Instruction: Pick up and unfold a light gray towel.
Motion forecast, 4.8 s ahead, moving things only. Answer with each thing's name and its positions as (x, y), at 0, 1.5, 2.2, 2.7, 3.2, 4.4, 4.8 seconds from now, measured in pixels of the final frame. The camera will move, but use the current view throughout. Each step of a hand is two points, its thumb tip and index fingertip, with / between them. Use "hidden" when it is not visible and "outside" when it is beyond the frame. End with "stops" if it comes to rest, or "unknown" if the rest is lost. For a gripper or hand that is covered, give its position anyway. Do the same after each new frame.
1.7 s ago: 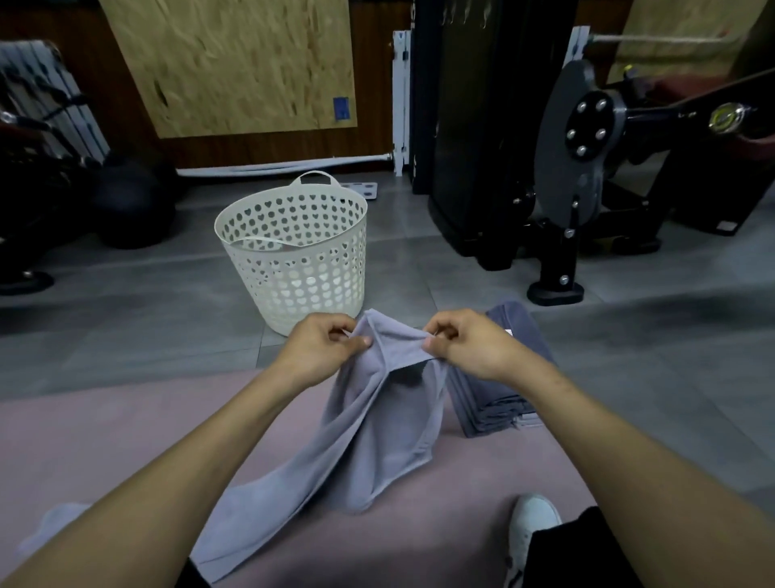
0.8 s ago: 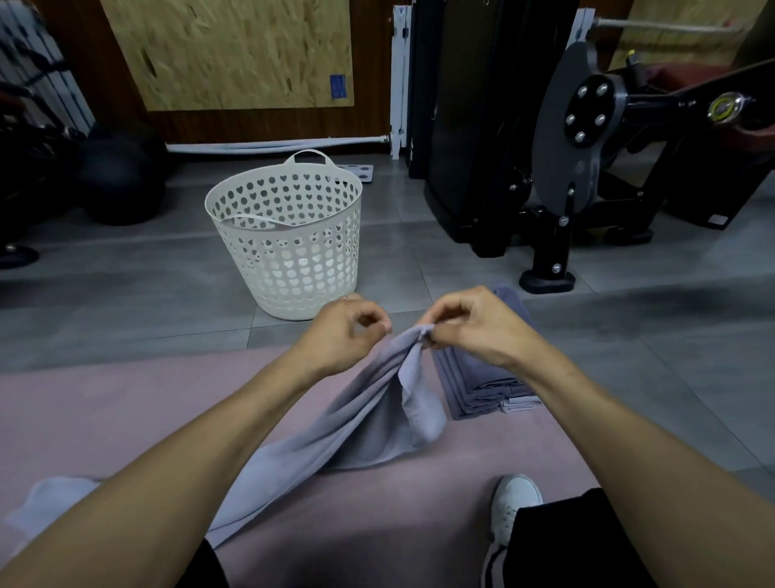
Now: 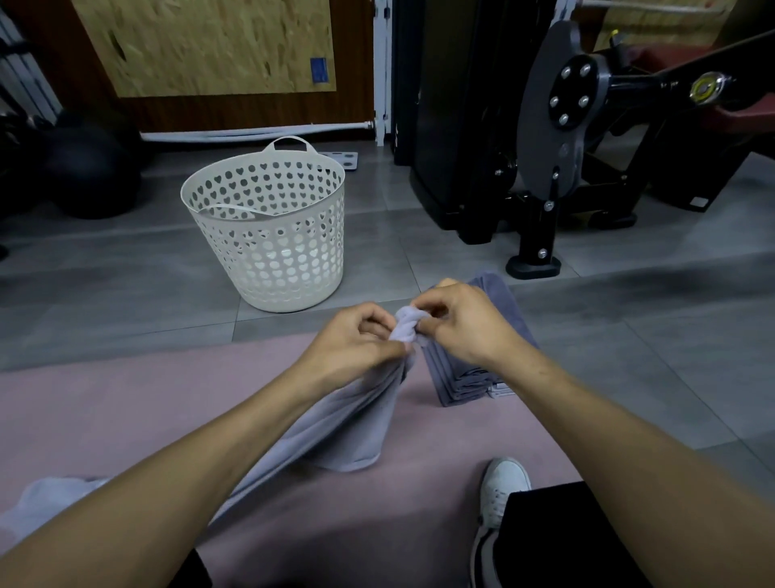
light gray towel: (333, 427) (327, 412) (314, 414) (304, 418) (314, 415) (328, 420) (303, 376)
left hand: (408, 345)/(398, 328) (330, 310)/(339, 308) (318, 314)/(320, 325) (357, 327)/(351, 286) (351, 306)/(343, 315) (355, 315)/(351, 314) (284, 264)/(286, 264)
right hand: (419, 325)/(416, 329) (407, 310)/(418, 312) (396, 291)/(403, 306) (375, 305)/(377, 289) (397, 293)/(408, 307) (412, 299)/(419, 307) (427, 243)/(428, 248)

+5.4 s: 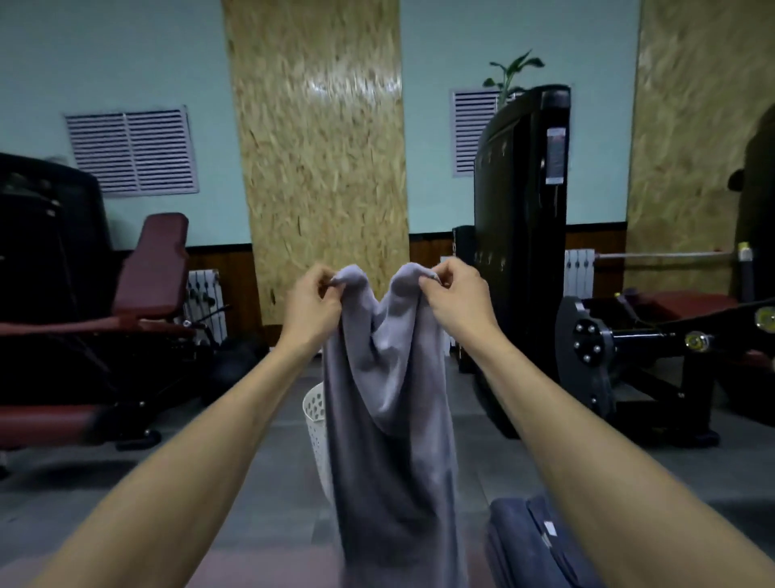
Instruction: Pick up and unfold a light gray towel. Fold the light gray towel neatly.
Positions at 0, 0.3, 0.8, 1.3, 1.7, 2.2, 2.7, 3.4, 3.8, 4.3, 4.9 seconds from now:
light gray towel: (390, 424) (428, 420) (394, 424) (374, 345) (367, 338) (384, 474) outside outside outside outside outside
left hand: (337, 279)/(339, 285) (326, 249)/(329, 256) (344, 268)/(353, 268) (313, 220)/(319, 215) (298, 222)/(305, 218) (313, 324)/(322, 329) (351, 528)/(351, 533) outside outside outside outside
right hand: (424, 277)/(426, 287) (451, 237)/(454, 249) (448, 265)/(445, 269) (425, 222)/(425, 226) (419, 221)/(421, 226) (445, 314)/(443, 321) (470, 521)/(467, 526) outside outside outside outside

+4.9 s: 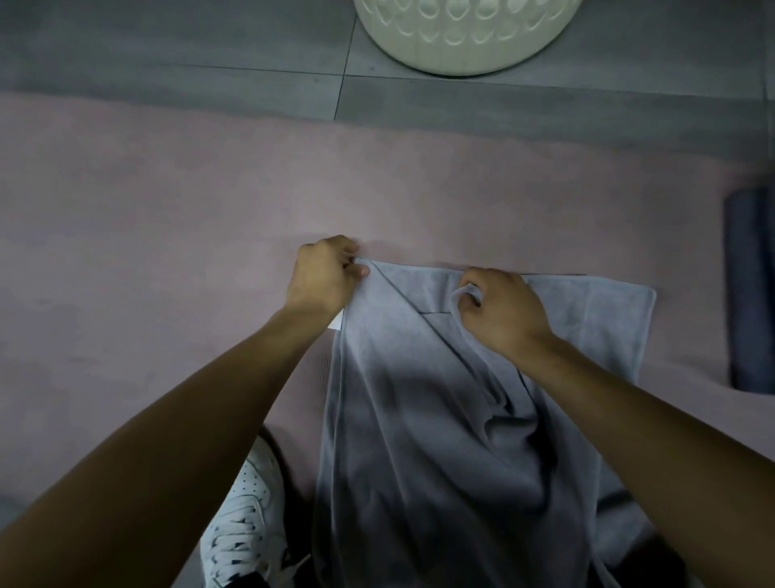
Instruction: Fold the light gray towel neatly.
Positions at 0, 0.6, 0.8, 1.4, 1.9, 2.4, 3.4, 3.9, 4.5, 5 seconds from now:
light gray towel: (466, 424) (495, 434) (531, 440) (538, 450) (528, 456) (529, 493) hidden hidden hidden outside
left hand: (361, 266)/(354, 251) (455, 285)/(462, 282) (553, 301)/(559, 301) (580, 323)/(580, 326) (561, 313)/(557, 316) (522, 333)/(541, 338) unknown
right hand: (464, 288)/(463, 298) (554, 314)/(553, 327) (618, 314)/(617, 325) (639, 296)/(638, 303) (641, 290)/(647, 298) (666, 316)/(672, 288) unknown

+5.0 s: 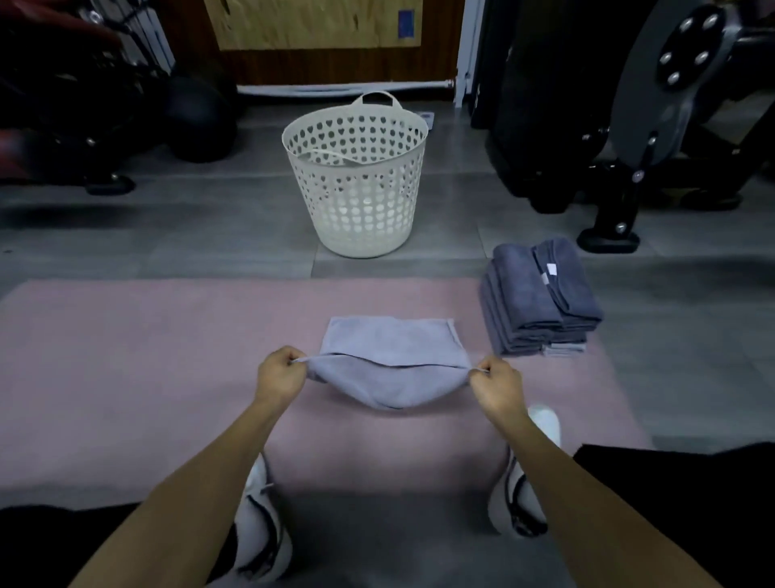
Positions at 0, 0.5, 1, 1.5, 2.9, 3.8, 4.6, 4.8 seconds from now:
light gray towel: (390, 361) (391, 417) (396, 420) (401, 419) (400, 411) (393, 402) (390, 422) (390, 422)
left hand: (299, 365)/(308, 365) (305, 457)/(303, 466) (376, 414)/(383, 419) (414, 363)/(420, 343) (411, 374)/(421, 339) (337, 334)/(339, 336) (350, 353)/(353, 355) (365, 378)/(373, 379)
right hand: (479, 375)/(476, 378) (484, 473)/(485, 478) (465, 418)/(459, 422) (474, 343)/(473, 350) (467, 333)/(462, 329) (378, 334)/(375, 336) (391, 350)/(388, 349) (435, 403)/(426, 401)

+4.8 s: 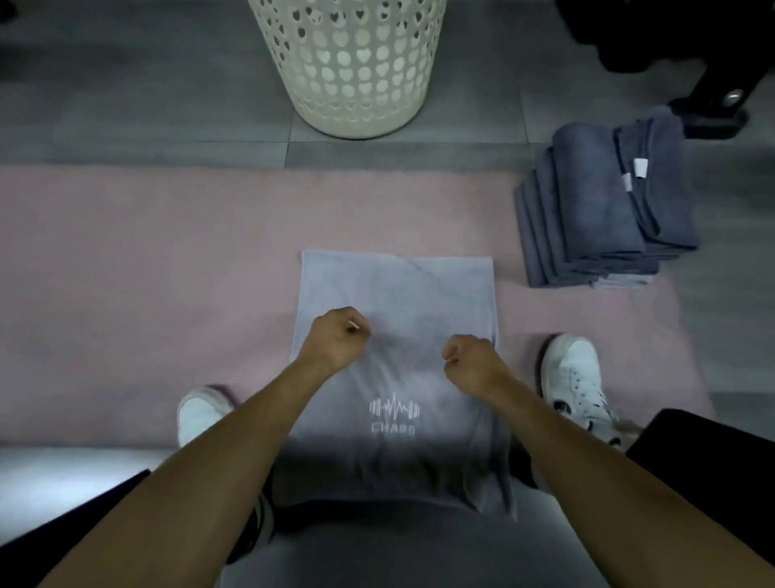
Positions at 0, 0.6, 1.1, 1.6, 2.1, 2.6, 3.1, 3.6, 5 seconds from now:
light gray towel: (395, 376) (395, 376) (398, 375) (400, 382) (397, 380) (394, 370) (379, 359) (377, 362) (383, 361)
left hand: (361, 332)/(371, 334) (422, 477)/(431, 477) (484, 494)/(488, 482) (490, 484)/(491, 475) (495, 492)/(500, 482) (384, 492)/(394, 481) (276, 491)/(274, 493) (283, 496)/(281, 486) (286, 491)/(282, 493)
right hand: (454, 364)/(442, 359) (501, 484)/(511, 475) (511, 505)/(510, 488) (512, 498)/(518, 488) (505, 497)/(500, 472) (456, 459)/(449, 453) (394, 473)/(384, 463) (427, 450)/(428, 448) (419, 468)/(418, 476)

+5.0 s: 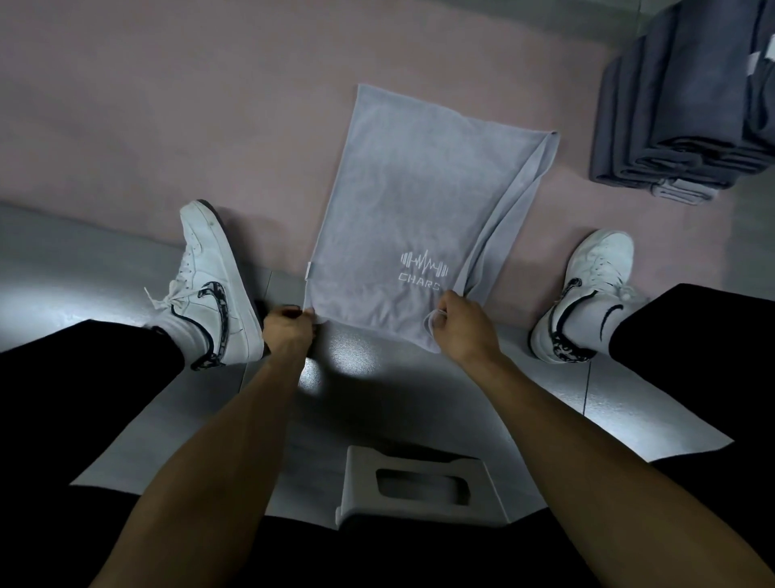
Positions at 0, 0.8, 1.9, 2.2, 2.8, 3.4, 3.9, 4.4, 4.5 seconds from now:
light gray towel: (424, 218) (467, 210) outside (546, 16) (467, 243) (454, 203) (447, 197) (457, 206) (460, 205)
left hand: (312, 311)/(308, 313) (358, 199)/(358, 212) outside (355, 56)/(359, 60) (331, 214)/(342, 211) (413, 150)/(397, 135) (553, 190)/(548, 187) (525, 175)/(525, 176) (527, 174)/(529, 173)
right hand: (445, 308)/(444, 314) (568, 213)/(564, 219) outside (741, 85)/(709, 94) (600, 276)/(590, 276) (563, 182)/(552, 187) (562, 187)/(563, 180) (560, 179)/(559, 177) (550, 177)/(554, 170)

